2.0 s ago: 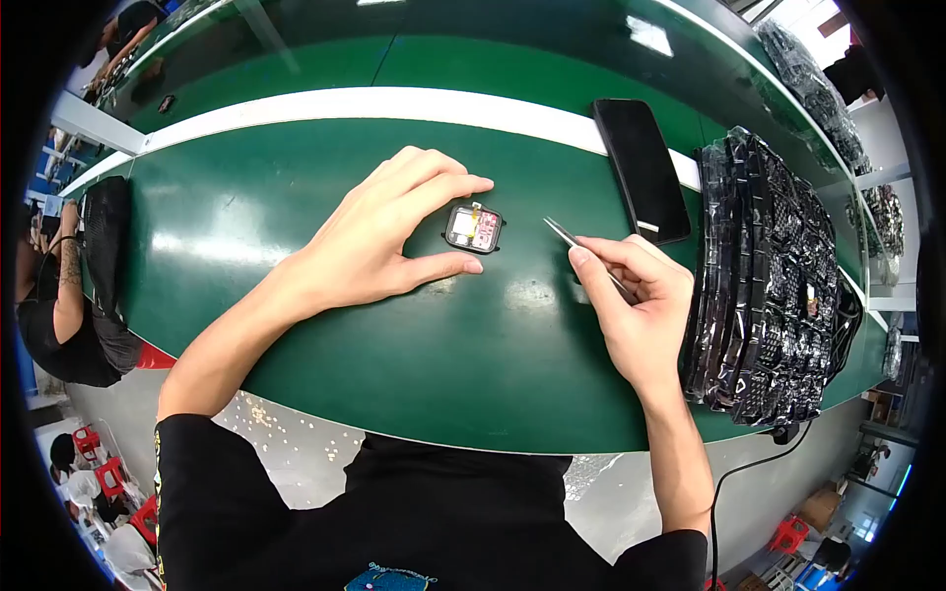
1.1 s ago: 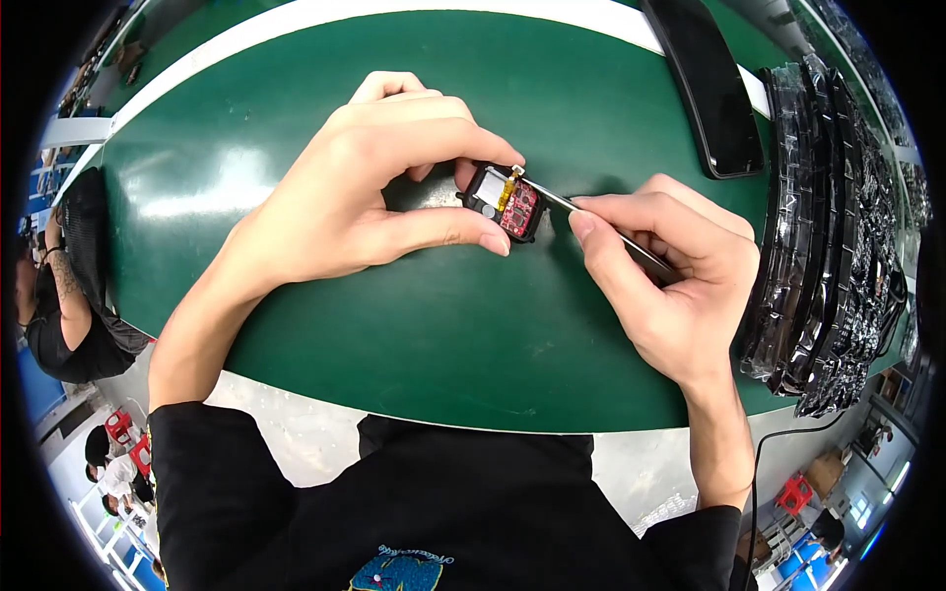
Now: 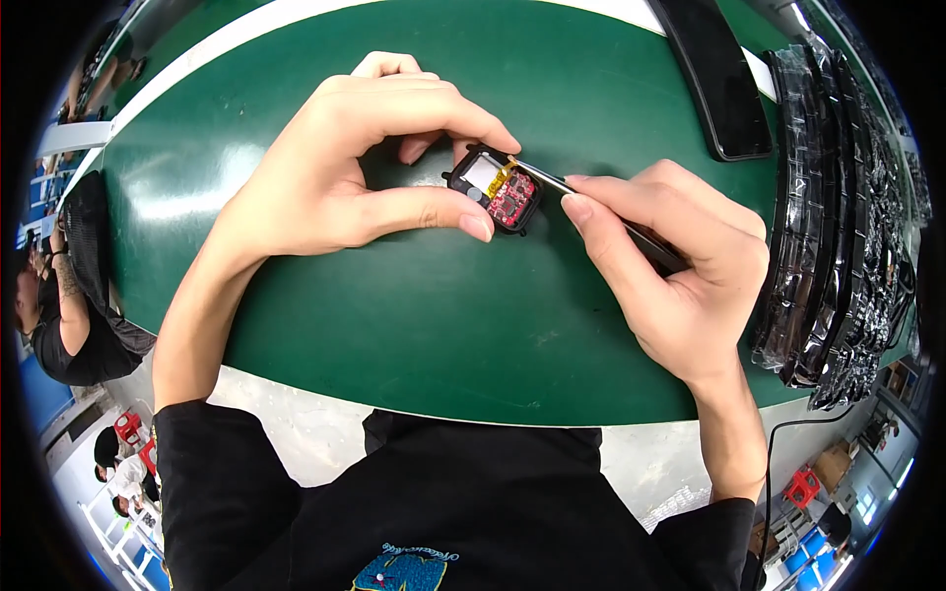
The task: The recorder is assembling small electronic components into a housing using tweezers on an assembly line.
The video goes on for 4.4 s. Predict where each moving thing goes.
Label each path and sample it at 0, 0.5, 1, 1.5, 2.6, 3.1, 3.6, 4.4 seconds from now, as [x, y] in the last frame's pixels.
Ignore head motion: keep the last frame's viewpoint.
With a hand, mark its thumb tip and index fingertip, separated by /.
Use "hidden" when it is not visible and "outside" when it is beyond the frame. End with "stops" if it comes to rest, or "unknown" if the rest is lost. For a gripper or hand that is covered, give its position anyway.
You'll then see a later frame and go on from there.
metal tweezers: [594, 208] [594, 219] [592, 227] [615, 194] [582, 168] [608, 189] [623, 186] [649, 155]
open black smartwatch housing: [495, 189] [490, 195] [494, 201] [489, 194] [877, 248] [882, 261] stops
open black smartwatch housing: hidden hidden hidden hidden hidden hidden [205, 13] [540, 65]
left hand: [458, 247]/[493, 147] [456, 249]/[494, 157] [463, 253]/[494, 173] [461, 247]/[502, 159] [855, 257]/[881, 231] outside [218, 12]/[209, 4] [517, 164]/[551, 41]
right hand: [580, 206]/[575, 181] [576, 217]/[573, 194] [578, 224]/[572, 202] [599, 191]/[598, 171] [587, 175]/[577, 172] [598, 186]/[595, 169] [608, 185]/[608, 167] [635, 148]/[634, 131]

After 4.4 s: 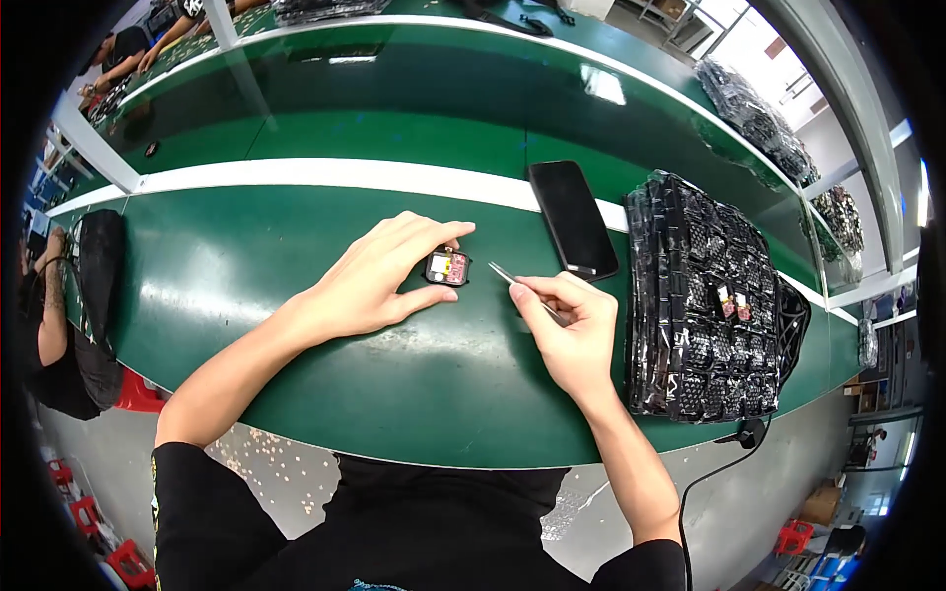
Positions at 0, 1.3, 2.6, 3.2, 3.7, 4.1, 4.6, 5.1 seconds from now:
metal tweezers: [526, 293] [508, 328] [503, 332] [504, 336] [521, 308] [494, 301] [490, 289] [491, 287]
open black smartwatch housing: [446, 267] [451, 312] [447, 318] [447, 320] [451, 314] [604, 164] [765, 269] [755, 274]
left hand: [446, 305]/[468, 228] [433, 351]/[457, 299] [426, 353]/[448, 304] [429, 356]/[446, 309] [430, 343]/[452, 297] [566, 175]/[573, 143] [745, 278]/[753, 257] [706, 214]/[701, 182]
right hand: [517, 290]/[517, 279] [499, 327]/[496, 318] [496, 332]/[489, 319] [497, 335]/[491, 322] [511, 303]/[510, 289] [492, 301]/[487, 291] [490, 290]/[488, 287] [490, 290]/[488, 283]

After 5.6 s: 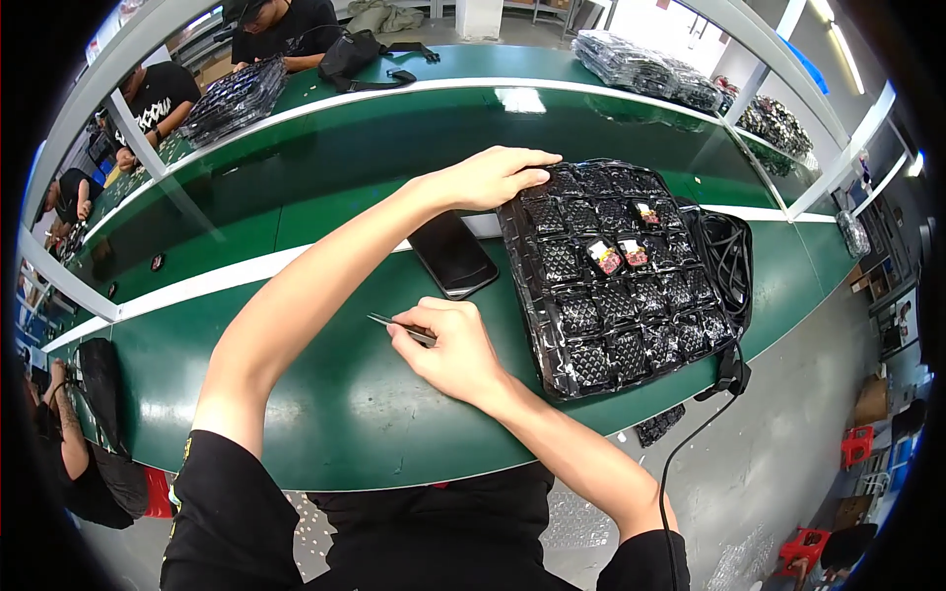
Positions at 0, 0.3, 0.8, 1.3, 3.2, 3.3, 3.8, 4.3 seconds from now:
metal tweezers: [404, 328] [413, 332] [417, 334] [435, 330] [383, 337] stops
open black smartwatch housing: [157, 262] [157, 262] [186, 257] [217, 252] [319, 340] [318, 337] [323, 339] [319, 345]
left hand: [549, 177]/[558, 156] [481, 160]/[487, 131] [186, 251]/[175, 241] [244, 251]/[232, 221] [336, 374]/[339, 330] [336, 370]/[336, 325] [332, 371]/[336, 328] [326, 378]/[335, 333]
right hand: [395, 329]/[395, 319] [403, 331]/[401, 323] [408, 334]/[410, 325] [424, 329]/[426, 322] [380, 339]/[373, 333] [380, 338]/[370, 325] [373, 338]/[361, 324] [375, 343]/[367, 335]

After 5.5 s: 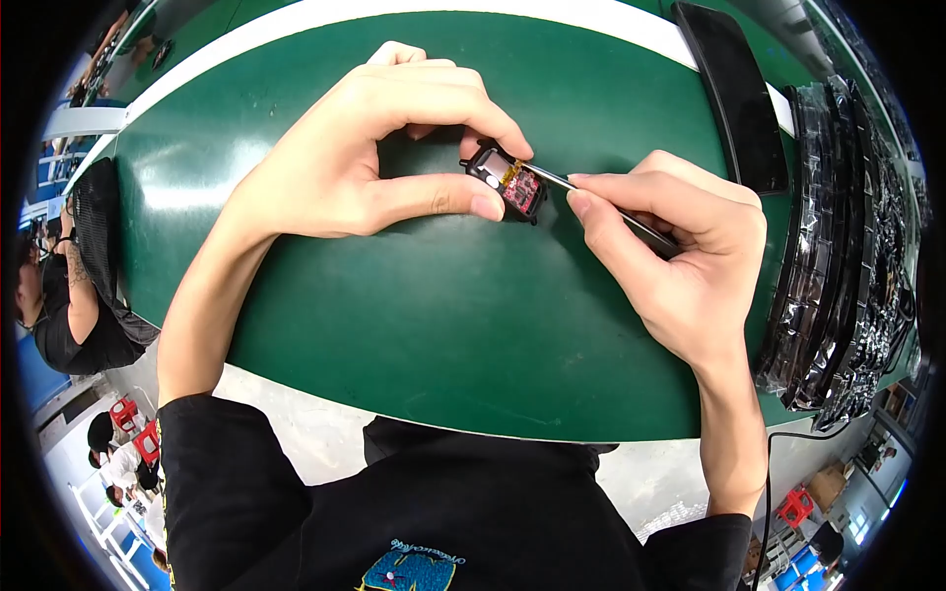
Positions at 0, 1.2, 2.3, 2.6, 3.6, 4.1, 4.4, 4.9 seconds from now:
metal tweezers: [600, 204] [589, 130] [604, 149] [608, 148] [642, 132] [635, 143] [641, 163] [630, 184]
open black smartwatch housing: [506, 180] hidden [908, 221] [908, 221] hidden hidden hidden hidden
open black smartwatch housing: hidden hidden [197, 32] [197, 32] [406, 103] [421, 107] [443, 109] [475, 164]
right hand: [585, 205]/[579, 181] [588, 137]/[573, 130] [592, 145]/[588, 136] [595, 148]/[596, 137] [636, 134]/[629, 122] [626, 150]/[622, 131] [633, 161]/[632, 147] [614, 182]/[614, 162]

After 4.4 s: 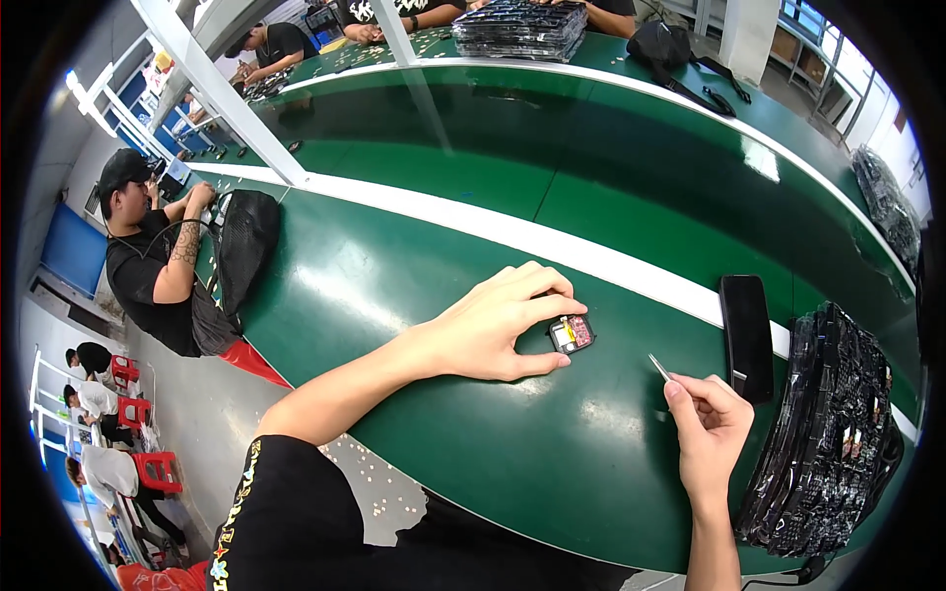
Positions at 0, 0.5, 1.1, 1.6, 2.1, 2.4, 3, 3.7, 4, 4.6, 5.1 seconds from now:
metal tweezers: [674, 386] [664, 399] [632, 413] [635, 411] [633, 410] [633, 410] [631, 414] [634, 416] [625, 412] [651, 391] [628, 371]
open black smartwatch housing: [571, 332] [581, 373] [583, 392] [585, 388] [579, 388] [579, 389] [581, 391] [582, 391] [582, 386] [589, 367] [897, 420]
left hand: [558, 365]/[584, 313] [564, 408]/[590, 360] [565, 424]/[593, 373] [570, 422]/[591, 368] [551, 423]/[585, 367] [552, 422]/[588, 371] [560, 423]/[585, 376] [560, 422]/[585, 375] [561, 417]/[587, 372] [570, 391]/[580, 345] [875, 412]/[872, 368]
right hand: [670, 385]/[671, 375] [655, 396]/[658, 385] [624, 409]/[623, 402] [625, 411]/[630, 395] [624, 407]/[625, 395] [624, 408]/[623, 396] [622, 411]/[621, 399] [626, 412]/[627, 405] [618, 409]/[617, 397] [646, 385]/[646, 376] [631, 377]/[626, 378]

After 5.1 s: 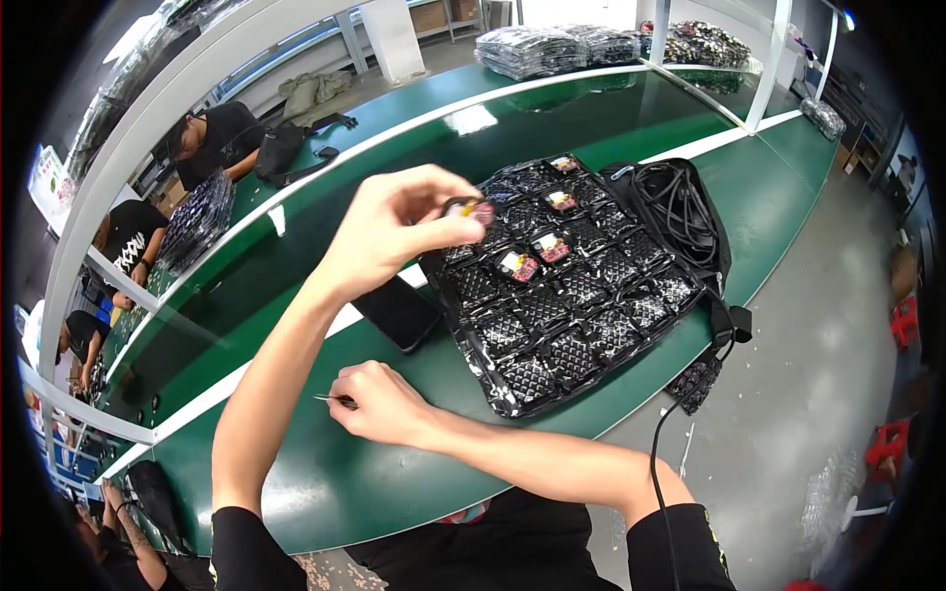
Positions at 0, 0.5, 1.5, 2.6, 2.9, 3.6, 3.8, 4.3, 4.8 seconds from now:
metal tweezers: [337, 399] [348, 405] [362, 392] [361, 380] [359, 390] [365, 405] [365, 408] [360, 405] [356, 408]
open black smartwatch housing: [469, 213] [590, 192] [536, 204] hidden hidden hidden hidden hidden hidden
left hand: [481, 229]/[474, 204] [590, 210]/[597, 185] [164, 394]/[152, 393] [340, 434]/[309, 371] [331, 431]/[308, 377] [334, 440]/[325, 410] [334, 442]/[325, 414] [334, 436]/[322, 411] [333, 434]/[323, 413]
right hand: [338, 401]/[345, 403] [337, 402]/[348, 405] [353, 396]/[353, 388] [356, 384]/[353, 378] [354, 393]/[350, 387] [359, 407]/[359, 406] [361, 409]/[358, 407] [357, 407]/[351, 400] [352, 410]/[342, 402]

